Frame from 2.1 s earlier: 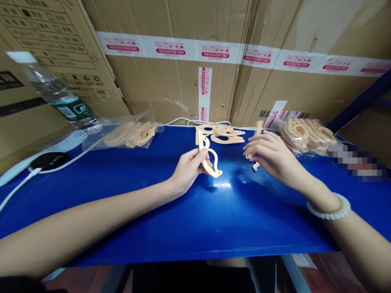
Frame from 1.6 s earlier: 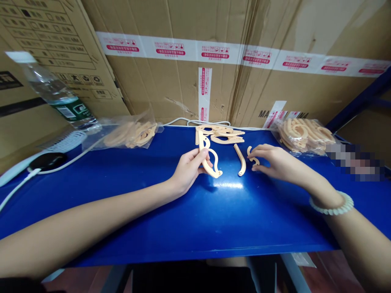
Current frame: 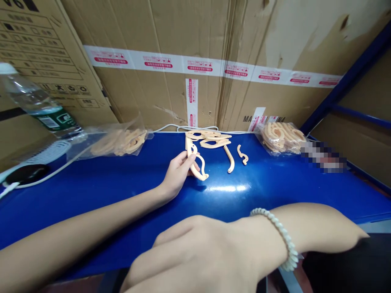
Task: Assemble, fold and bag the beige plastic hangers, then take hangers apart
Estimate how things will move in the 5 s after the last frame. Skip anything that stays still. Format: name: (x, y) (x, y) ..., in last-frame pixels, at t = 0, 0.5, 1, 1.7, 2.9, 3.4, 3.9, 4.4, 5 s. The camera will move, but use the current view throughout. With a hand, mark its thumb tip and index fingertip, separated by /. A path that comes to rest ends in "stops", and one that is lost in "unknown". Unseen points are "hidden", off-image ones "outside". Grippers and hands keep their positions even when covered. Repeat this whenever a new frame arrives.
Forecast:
beige hanger arm: (193, 165) (195, 165) (199, 165) (201, 167) (199, 162) (202, 164) (201, 158) (196, 173) (196, 178)
beige hanger hook: (202, 162) (206, 164) (209, 166) (210, 168) (216, 186) (216, 187) (208, 190) (196, 190) (196, 197)
small beige hanger end piece: (194, 149) (199, 150) (205, 151) (208, 155) (207, 150) (211, 153) (227, 158) (226, 182) (228, 188)
left hand: (200, 153)/(199, 155) (203, 154)/(204, 156) (209, 161)/(207, 158) (207, 169)/(211, 155) (204, 164)/(204, 154) (205, 168)/(209, 157) (200, 162)/(203, 152) (205, 171)/(209, 163) (203, 174)/(197, 179)

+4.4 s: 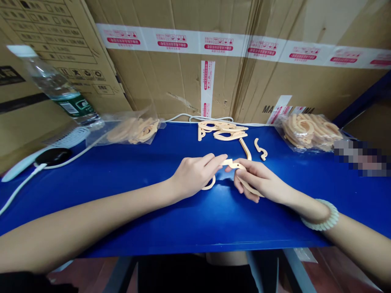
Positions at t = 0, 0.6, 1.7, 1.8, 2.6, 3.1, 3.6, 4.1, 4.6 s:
beige hanger arm: (211, 167) (211, 172) (203, 165) (199, 164) (199, 160) (202, 156) (207, 156) (204, 157) (203, 160)
beige hanger hook: (210, 185) (210, 192) (207, 177) (211, 170) (215, 157) (217, 153) (238, 152) (240, 154) (235, 158)
small beige hanger end piece: (246, 180) (248, 187) (257, 174) (266, 153) (261, 149) (264, 149) stops
left hand: (222, 166)/(225, 157) (219, 169)/(212, 174) (218, 149)/(220, 159) (213, 146)/(216, 149) (202, 145)/(203, 142) (209, 145)/(206, 140) (205, 144)/(192, 123) (221, 171)/(222, 172) (218, 172)/(216, 178)
right hand: (234, 169)/(227, 172) (231, 170)/(232, 182) (251, 151)/(244, 160) (266, 139)/(260, 145) (270, 148)/(255, 150) (217, 177)/(210, 170) (225, 173)/(223, 170) (225, 175)/(225, 171) (223, 179)/(224, 178)

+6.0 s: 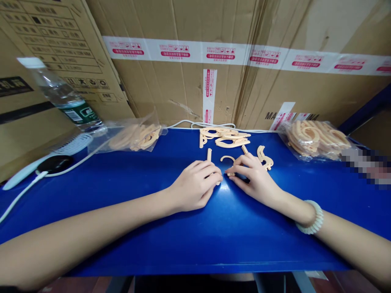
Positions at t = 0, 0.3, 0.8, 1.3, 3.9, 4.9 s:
beige hanger arm: (209, 165) (207, 163) (205, 159) (205, 158) (206, 162) (206, 162)
left hand: (217, 182)/(221, 183) (216, 180)/(218, 180) (212, 174)/(217, 174) (215, 176)/(216, 178) unknown
right hand: (230, 174)/(226, 174) (231, 174)/(225, 175) (265, 169)/(261, 158) (264, 162)/(263, 157) (271, 147)/(271, 141) (276, 142)/(276, 142)

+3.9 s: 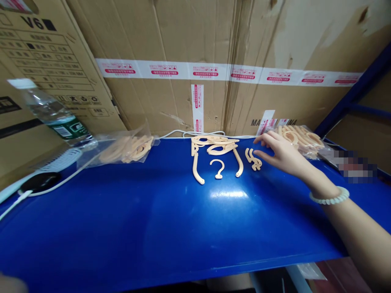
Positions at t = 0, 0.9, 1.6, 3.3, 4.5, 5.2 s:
beige folding hanger: (216, 141) (216, 141) (219, 141) (219, 140) (219, 173) (217, 175)
right hand: (255, 150)/(255, 145) (258, 146)/(259, 146) (257, 153)/(255, 153) (253, 154)/(249, 142) (229, 174)/(228, 178) (230, 172)/(231, 174)

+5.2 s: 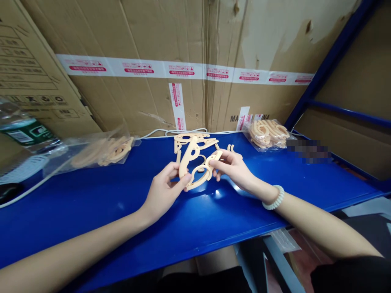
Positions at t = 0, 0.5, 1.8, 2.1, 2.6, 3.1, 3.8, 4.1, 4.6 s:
beige folding hanger: (197, 166) (194, 164) (186, 167) (180, 168) (192, 174) (187, 190) (181, 203) (182, 210) (180, 211)
small beige hanger end piece: (211, 161) (212, 158) hidden (197, 152) (231, 144) (229, 153) (225, 171) (228, 184) (233, 197)
left hand: (194, 174)/(188, 174) (192, 172)/(195, 172) (188, 170)/(185, 173) (178, 161)/(177, 167) (194, 175)/(197, 173) (197, 183)/(203, 181) (198, 181)/(199, 189) (198, 183)/(193, 195) (197, 182)/(192, 196)
right hand: (207, 161)/(210, 164) (207, 160)/(210, 162) (207, 169)/(209, 170) (211, 159)/(216, 162) (212, 162)/(212, 159) (209, 173)/(207, 171) (205, 177)/(199, 181) (209, 184)/(199, 189) (204, 189)/(206, 198)

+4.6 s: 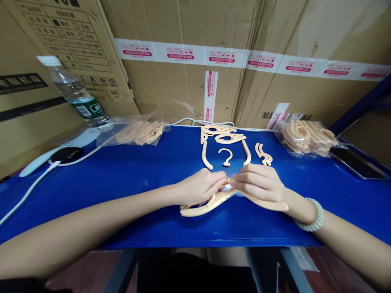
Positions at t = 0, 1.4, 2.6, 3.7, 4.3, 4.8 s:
beige folding hanger: (208, 203) (214, 177) (214, 177) (223, 170) (219, 171) (217, 169)
small beige hanger end piece: (264, 202) (262, 148) stops
beige hanger arm: hidden (222, 178) (222, 177) (230, 169) (235, 161) (260, 165)
left hand: (227, 178)/(219, 190) (218, 164)/(219, 160) (211, 155)/(221, 150) (225, 164)/(225, 164) (220, 161)/(218, 164) (218, 160)/(218, 165)

